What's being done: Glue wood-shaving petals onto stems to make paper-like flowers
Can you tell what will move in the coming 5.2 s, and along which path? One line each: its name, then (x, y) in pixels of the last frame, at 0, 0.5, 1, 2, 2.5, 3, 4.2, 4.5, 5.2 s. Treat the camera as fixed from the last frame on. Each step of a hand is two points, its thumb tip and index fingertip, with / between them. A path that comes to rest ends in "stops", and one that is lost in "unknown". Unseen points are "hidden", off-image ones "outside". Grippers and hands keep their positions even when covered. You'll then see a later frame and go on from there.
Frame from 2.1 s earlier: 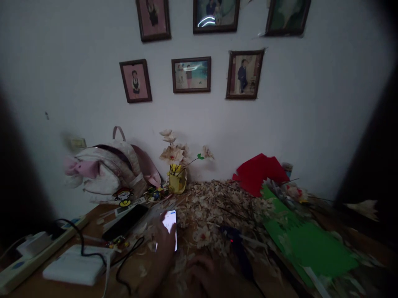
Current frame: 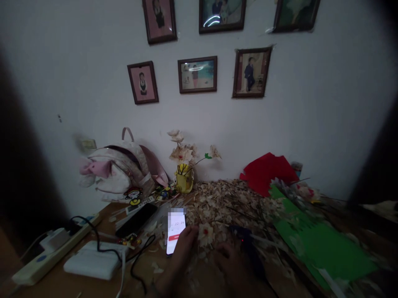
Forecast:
left hand: (199, 226)/(199, 234) (203, 229)/(198, 236) (202, 229)/(200, 236) (203, 230)/(201, 236) (203, 231)/(200, 238) (203, 230)/(200, 238) (216, 250)/(215, 249) (204, 247)/(208, 246) unknown

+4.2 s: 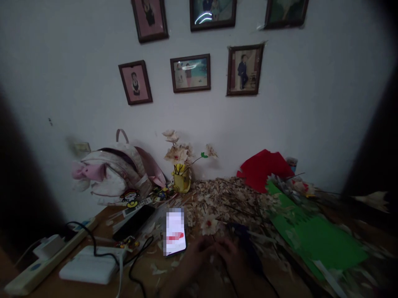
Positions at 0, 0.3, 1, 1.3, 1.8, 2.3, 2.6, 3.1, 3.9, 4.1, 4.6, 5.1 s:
left hand: (215, 248)/(213, 248) (202, 247)/(206, 245) unknown

